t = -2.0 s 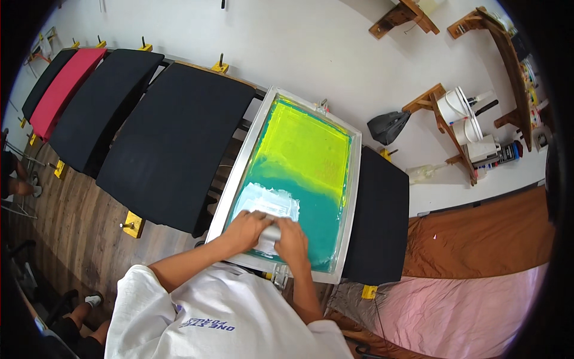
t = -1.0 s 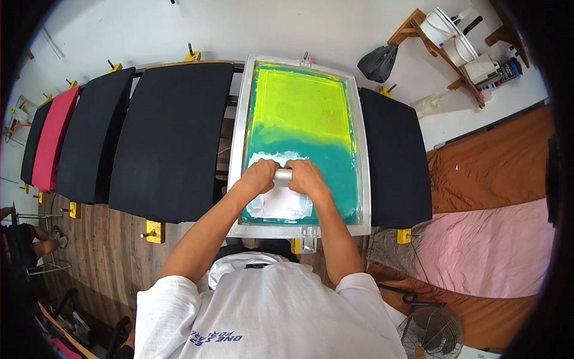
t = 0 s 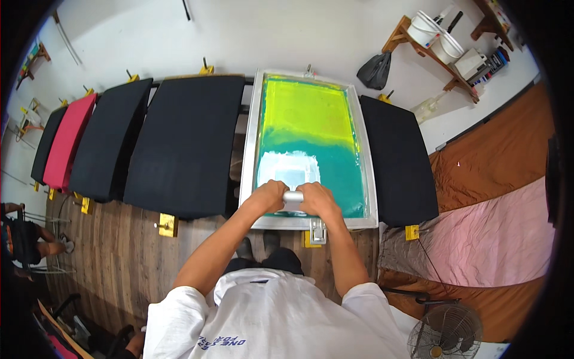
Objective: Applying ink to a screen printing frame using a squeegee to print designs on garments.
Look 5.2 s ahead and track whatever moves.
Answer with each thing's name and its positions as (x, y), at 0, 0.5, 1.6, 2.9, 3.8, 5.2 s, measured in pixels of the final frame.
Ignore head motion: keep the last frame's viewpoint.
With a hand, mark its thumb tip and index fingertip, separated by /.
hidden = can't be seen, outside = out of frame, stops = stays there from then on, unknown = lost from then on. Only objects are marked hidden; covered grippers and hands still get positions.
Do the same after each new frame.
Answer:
metal-handled squeegee: (292, 197) (284, 219) (281, 210) (290, 189) (289, 207) (291, 183)
left hand: (276, 202)/(285, 197) (275, 219)/(289, 206) (272, 212)/(287, 197) (277, 198)/(288, 189) (276, 209)/(288, 202) (277, 192)/(285, 184)
right hand: (307, 203)/(298, 195) (302, 221)/(296, 211) (299, 211)/(293, 200) (303, 204)/(296, 192) (303, 215)/(296, 198) (306, 198)/(297, 186)

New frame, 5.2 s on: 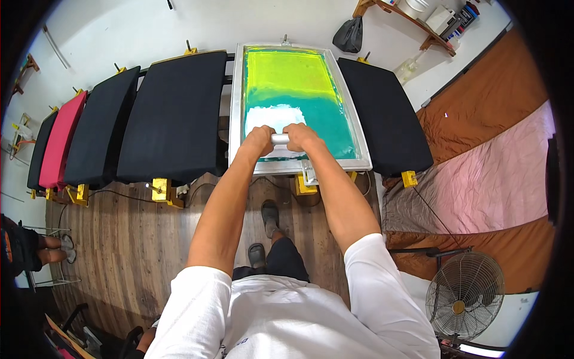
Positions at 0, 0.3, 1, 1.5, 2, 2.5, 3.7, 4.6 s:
metal-handled squeegee: (280, 140) (284, 142) (280, 172) (277, 179) (277, 179) (278, 177) (185, 151) (129, 159)
aluminum screen printing frame with green mesh: (294, 101) (294, 101) (294, 101) (293, 102) (292, 101) (291, 102) (226, 78) (172, 100)
left hand: (266, 144)/(273, 137) (269, 147)/(276, 140) (287, 187)/(270, 155) (225, 155)/(224, 163) (226, 155)/(227, 173) (228, 152)/(229, 171) (142, 126)/(151, 146) (109, 146)/(118, 160)
right hand: (295, 146)/(285, 137) (295, 149)/(287, 140) (307, 184)/(304, 157) (368, 153)/(371, 152) (363, 152)/(360, 162) (361, 152)/(358, 161) (321, 134)/(315, 147) (245, 131)/(248, 149)

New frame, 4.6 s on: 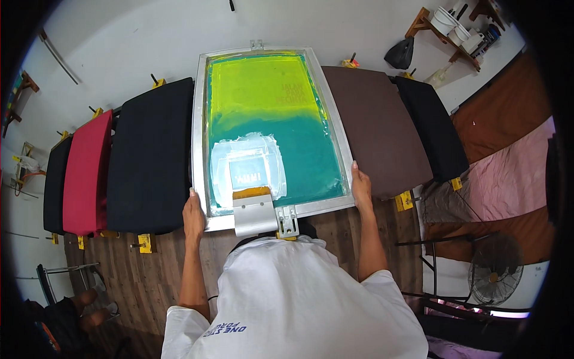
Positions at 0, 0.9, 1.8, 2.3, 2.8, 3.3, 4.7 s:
metal-handled squeegee: (255, 212) (257, 217) (253, 218) (256, 220) (256, 220) (246, 222) (247, 217)
left hand: (192, 192)/(202, 203) (202, 198)/(209, 211) (197, 197)/(206, 206) (194, 191)/(199, 202) (194, 190)/(196, 199) (196, 195)/(201, 203) (234, 231)/(221, 204)
right hand: (355, 163)/(350, 175) (349, 169)/(347, 182) (344, 169)/(341, 178) (339, 175)/(339, 173) unknown

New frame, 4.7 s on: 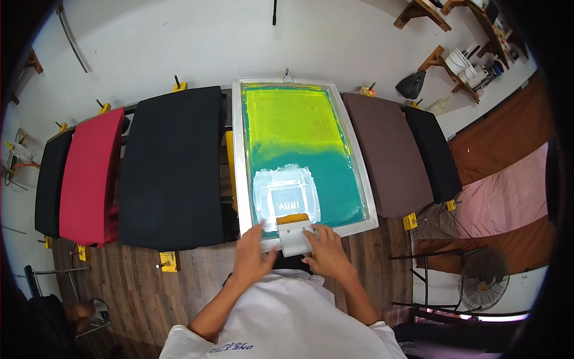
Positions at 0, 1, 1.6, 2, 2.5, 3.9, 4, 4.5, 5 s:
metal-handled squeegee: (295, 235) (296, 199) (296, 220) (283, 202) (297, 195) (293, 205) (295, 221) (283, 197) (294, 217)
left hand: (275, 250)/(263, 222) (277, 210)/(285, 200) (280, 232)/(288, 215) (262, 214)/(272, 198) (277, 206)/(289, 191) (273, 216)/(284, 201) (276, 236)/(287, 218) (264, 205)/(274, 191) (277, 231)/(284, 213)
right hand: (304, 258)/(305, 234) (302, 206)/(295, 198) (306, 227)/(296, 215) (288, 207)/(281, 198) (305, 201)/(296, 192) (301, 213)/(292, 200) (303, 232)/(293, 218) (290, 200)/(281, 189) (304, 221)/(292, 213)

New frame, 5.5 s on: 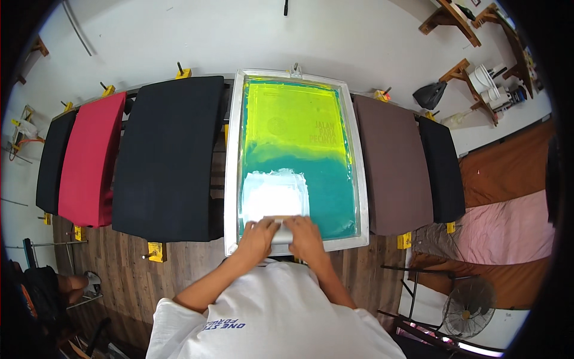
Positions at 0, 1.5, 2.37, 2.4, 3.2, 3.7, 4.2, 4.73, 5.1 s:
metal-handled squeegee: (283, 232) (274, 210) (281, 240) (281, 241) (285, 212) (283, 227) (282, 241) (282, 242) (278, 222)
left hand: (265, 241)/(276, 225) (259, 217)/(271, 203) (264, 244)/(277, 229) (264, 250)/(277, 233) (269, 217)/(283, 204) (266, 235)/(278, 219) (265, 249)/(276, 234) (266, 248)/(276, 233) (263, 234)/(273, 220)
right hand: (294, 242)/(287, 223) (288, 215)/(280, 202) (294, 246)/(286, 229) (295, 251)/(285, 233) (300, 217)/(290, 204) (298, 233)/(287, 217) (296, 247)/(286, 232) (296, 245)/(287, 230) (292, 230)/(283, 214)

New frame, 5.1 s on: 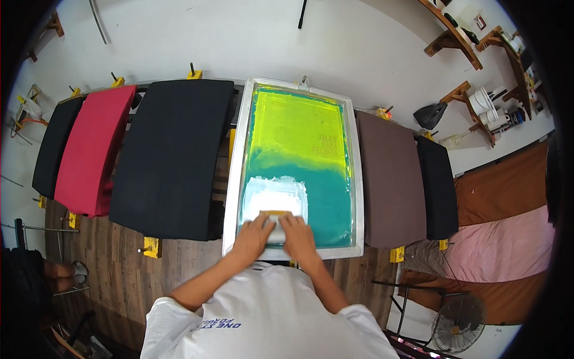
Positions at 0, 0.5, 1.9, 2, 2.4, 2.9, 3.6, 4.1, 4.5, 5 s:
metal-handled squeegee: (276, 227) (274, 220) (274, 219) (272, 224) (273, 229) (273, 238) (272, 244) (271, 246) (272, 250) (272, 221)
left hand: (260, 238)/(272, 225) (258, 228)/(271, 214) (255, 233)/(271, 212) (255, 237)/(271, 216) (256, 241)/(271, 221) (256, 250)/(271, 228) (254, 257)/(270, 236) (255, 261)/(268, 239) (257, 262)/(270, 240) (257, 228)/(269, 214)
right hand: (289, 237)/(282, 220) (287, 227)/(282, 212) (286, 231)/(278, 212) (285, 236)/(278, 217) (286, 241)/(278, 221) (287, 245)/(278, 225) (286, 255)/(276, 236) (283, 255)/(277, 238) (284, 257)/(275, 241) (285, 228)/(277, 214)

